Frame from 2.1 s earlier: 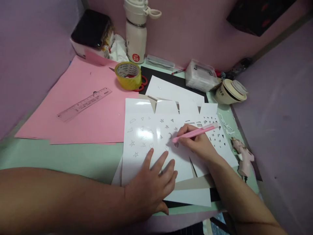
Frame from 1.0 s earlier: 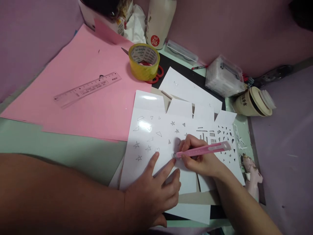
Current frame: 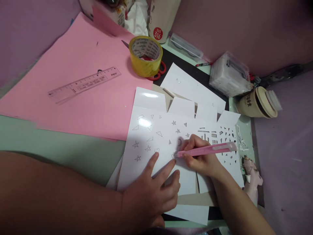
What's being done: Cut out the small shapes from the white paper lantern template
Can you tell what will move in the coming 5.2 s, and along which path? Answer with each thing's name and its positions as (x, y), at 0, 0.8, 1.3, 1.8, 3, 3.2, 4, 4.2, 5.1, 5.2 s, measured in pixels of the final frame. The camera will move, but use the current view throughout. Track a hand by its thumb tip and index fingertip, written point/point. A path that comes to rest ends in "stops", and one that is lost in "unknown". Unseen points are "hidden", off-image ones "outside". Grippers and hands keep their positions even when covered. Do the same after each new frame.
pink craft knife: (206, 150) (207, 152) (205, 152) (205, 151) (208, 155) (208, 154) (211, 165) (212, 165) (211, 178) (210, 178)
right hand: (181, 155)/(192, 155) (181, 156)/(190, 156) (181, 156)/(189, 156) (181, 156)/(190, 156) (182, 156)/(193, 157) (182, 155)/(193, 158) (181, 160)/(182, 159) (182, 159)/(178, 156) (182, 159)/(181, 164) (182, 159)/(181, 163)

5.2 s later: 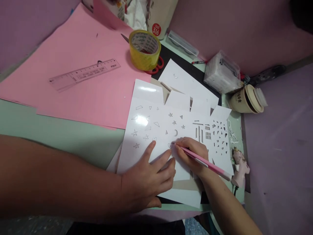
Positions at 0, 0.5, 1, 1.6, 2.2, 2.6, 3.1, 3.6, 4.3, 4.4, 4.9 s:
pink craft knife: (202, 161) (202, 160) (199, 167) (197, 170) (197, 172) (196, 174) (198, 169) (201, 165) (198, 177) (198, 178) (195, 179)
left hand: (162, 204)/(173, 176) (163, 204)/(173, 176) (163, 205)/(175, 176) (164, 204)/(174, 175) (164, 204)/(174, 176) (164, 204)/(175, 176) (164, 204)/(174, 176) (176, 183)/(175, 160) (168, 159)/(184, 130) stops

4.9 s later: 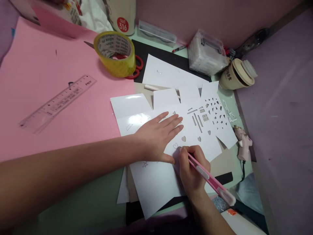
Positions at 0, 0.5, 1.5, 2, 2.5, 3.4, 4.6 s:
pink craft knife: (207, 176) (206, 177) (207, 177) (208, 167) (208, 157) (203, 159) (206, 165)
left hand: (178, 161)/(183, 127) (178, 161)/(182, 127) (177, 161)/(183, 127) (169, 164)/(183, 132) (172, 160)/(176, 122) unknown

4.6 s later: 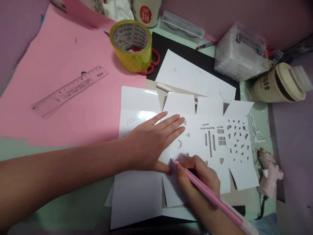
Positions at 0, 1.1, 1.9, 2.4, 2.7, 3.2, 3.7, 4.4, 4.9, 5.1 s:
pink craft knife: (213, 197) (207, 198) (220, 195) (210, 200) (200, 210) (202, 209) (209, 188) (208, 196) (209, 202) (209, 199)
left hand: (175, 169)/(185, 130) (175, 169)/(185, 130) (172, 171)/(186, 131) (173, 172)/(186, 131) (174, 171)/(185, 131) (174, 170)/(185, 131) (172, 171)/(186, 132) (172, 168)/(185, 132) (169, 154)/(184, 133) unknown
right hand: (176, 167)/(182, 178) (178, 166)/(184, 179) (189, 170)/(190, 165) (182, 168)/(187, 170) (177, 172)/(182, 179) (176, 171)/(182, 178) (178, 164)/(181, 168) (177, 166)/(178, 171) (181, 170)/(180, 170) (180, 169)/(180, 168)

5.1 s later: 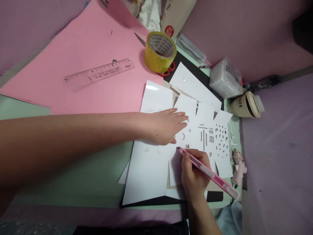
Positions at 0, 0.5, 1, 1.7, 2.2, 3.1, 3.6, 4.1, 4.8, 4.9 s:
pink craft knife: (208, 172) (206, 176) (205, 178) (205, 178) (206, 178) (206, 176) (208, 177) stops
right hand: (186, 153)/(185, 153) (183, 154)/(184, 154) (183, 156)/(185, 158) (184, 156)/(185, 158) (186, 156)/(185, 160) (185, 155)/(186, 161) (187, 156)/(189, 164) (188, 158)/(191, 167) (186, 158)/(194, 167) (186, 158)/(193, 166)

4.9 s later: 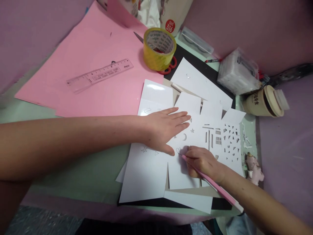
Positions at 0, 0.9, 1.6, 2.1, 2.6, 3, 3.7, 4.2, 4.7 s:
pink craft knife: (212, 183) (207, 134) (200, 136) (198, 136) (198, 133) (198, 133) (197, 134) (196, 131) (197, 130)
right hand: (187, 160)/(195, 170) (187, 144)/(188, 143) (186, 150)/(184, 153) (185, 151)/(184, 152) (183, 147)/(182, 147) (183, 148)/(183, 149) (183, 149)/(183, 150) (182, 148)/(182, 148) (181, 146)/(183, 146)

